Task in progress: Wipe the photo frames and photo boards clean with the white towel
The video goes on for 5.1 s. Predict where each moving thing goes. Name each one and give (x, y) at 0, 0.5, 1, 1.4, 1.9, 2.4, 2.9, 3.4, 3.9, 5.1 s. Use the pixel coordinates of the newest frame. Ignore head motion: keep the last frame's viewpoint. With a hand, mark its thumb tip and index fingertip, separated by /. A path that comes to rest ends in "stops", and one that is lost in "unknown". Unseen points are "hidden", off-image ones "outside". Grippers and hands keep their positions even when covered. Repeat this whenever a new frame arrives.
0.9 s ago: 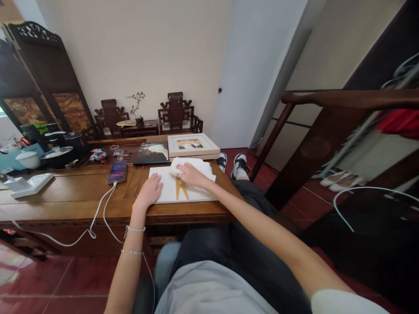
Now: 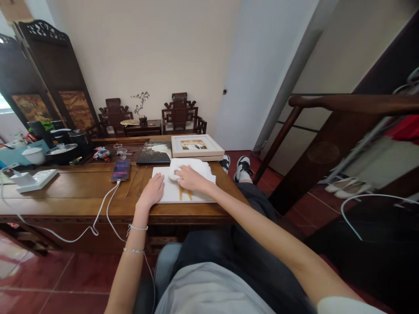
white towel: (190, 170) (186, 186) (174, 188) (181, 178) (165, 166) (204, 168) (211, 188) (200, 167) (211, 185) (203, 167)
left hand: (163, 183)/(166, 177) (162, 183)/(165, 177) (153, 168)/(155, 163) (163, 180)/(165, 179) stops
right hand: (178, 179)/(176, 181) (191, 194)/(191, 198) (169, 198)/(168, 202) (190, 186)/(188, 189) (153, 168)/(155, 165) (201, 167)/(200, 171) (218, 196)/(218, 200) (201, 171)/(199, 173) (220, 193)/(214, 194) (194, 170)/(191, 173)

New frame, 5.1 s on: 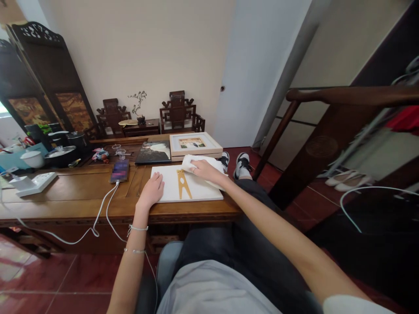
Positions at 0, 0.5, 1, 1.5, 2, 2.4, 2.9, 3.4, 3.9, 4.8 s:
white towel: (201, 166) (209, 189) (192, 171) (191, 176) (186, 188) (188, 170) (176, 189) (166, 167) (196, 165) (201, 164)
left hand: (163, 182)/(164, 176) (162, 182)/(163, 176) (162, 182)/(164, 176) (162, 182)/(164, 176) (162, 182)/(164, 176) (161, 181)/(164, 175) (154, 171)/(158, 169) (160, 181)/(163, 175) stops
right hand: (193, 169)/(190, 172) (217, 204)/(212, 207) (181, 183)/(176, 183) (184, 184)/(179, 186) (185, 205)/(179, 208) (176, 179)/(173, 182) (179, 201)/(180, 206) (159, 167)/(158, 169) (192, 163)/(190, 165) (199, 165)/(195, 166)

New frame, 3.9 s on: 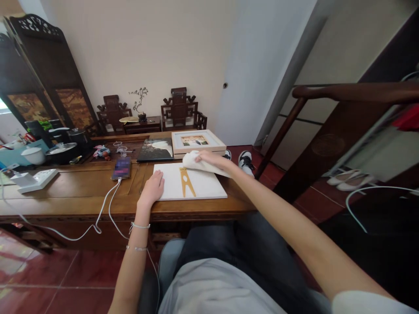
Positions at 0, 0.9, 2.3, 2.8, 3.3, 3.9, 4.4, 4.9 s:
white towel: (200, 162) (205, 161) (218, 190) (198, 166) (193, 183) (191, 188) (187, 166) (181, 183)
right hand: (196, 160)/(193, 162) (202, 163)/(198, 164) (227, 197)/(227, 201) (189, 170)/(186, 174) (193, 191)/(192, 196) (187, 206)/(181, 206) (173, 173)/(171, 175) (183, 192)/(183, 197)

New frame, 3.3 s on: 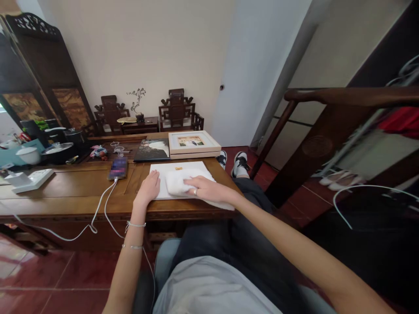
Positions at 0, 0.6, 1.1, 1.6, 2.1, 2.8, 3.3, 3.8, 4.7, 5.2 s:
white towel: (188, 182) (186, 187) (182, 166) (176, 182) (162, 164) (207, 176) (198, 162) (206, 180) (208, 185) (199, 164)
right hand: (187, 190)/(187, 195) (182, 204)/(176, 205) (169, 172)/(167, 175) (178, 191)/(178, 196) (149, 165)/(151, 162) (214, 180)/(210, 184) (199, 161)/(195, 164) (211, 185)/(208, 188) (208, 199)/(203, 203) (189, 174)/(187, 174)

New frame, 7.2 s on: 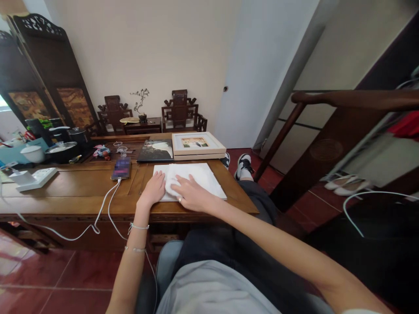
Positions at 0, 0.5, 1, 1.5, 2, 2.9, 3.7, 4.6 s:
white towel: (188, 181) (187, 169) (177, 190) (178, 171) (181, 169) (214, 182) (211, 178) (212, 184)
left hand: (164, 181)/(167, 175) (164, 177)/(165, 172) (152, 166)/(155, 163) (159, 178)/(164, 178) (165, 181)/(167, 174) stops
right hand: (181, 196)/(170, 193) (182, 181)/(170, 178) (189, 201)/(179, 208) (177, 180)/(169, 182) (183, 179)/(172, 176) (230, 196)/(213, 197) (224, 193)/(206, 192) (220, 202)/(200, 199)

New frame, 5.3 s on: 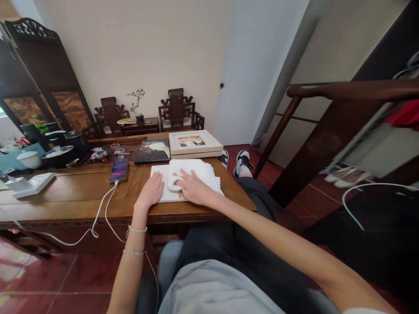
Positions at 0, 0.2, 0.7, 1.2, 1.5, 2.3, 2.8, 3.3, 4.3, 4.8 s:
white towel: (191, 174) (191, 195) (183, 170) (186, 175) (177, 165) (204, 172) (199, 163) (210, 186) (197, 196) (187, 167)
left hand: (163, 182)/(163, 175) (161, 183)/(164, 175) (156, 170)/(157, 166) (160, 179)/(162, 173) (160, 181)/(162, 175) stops
right hand: (187, 190)/(173, 187) (204, 214)/(183, 219) (177, 183)/(165, 181) (190, 185)/(181, 190) (170, 168)/(163, 172) (215, 182)/(203, 184) (205, 168)/(196, 169) (227, 196)/(221, 203) (205, 218)/(185, 218) (182, 176)/(174, 177)

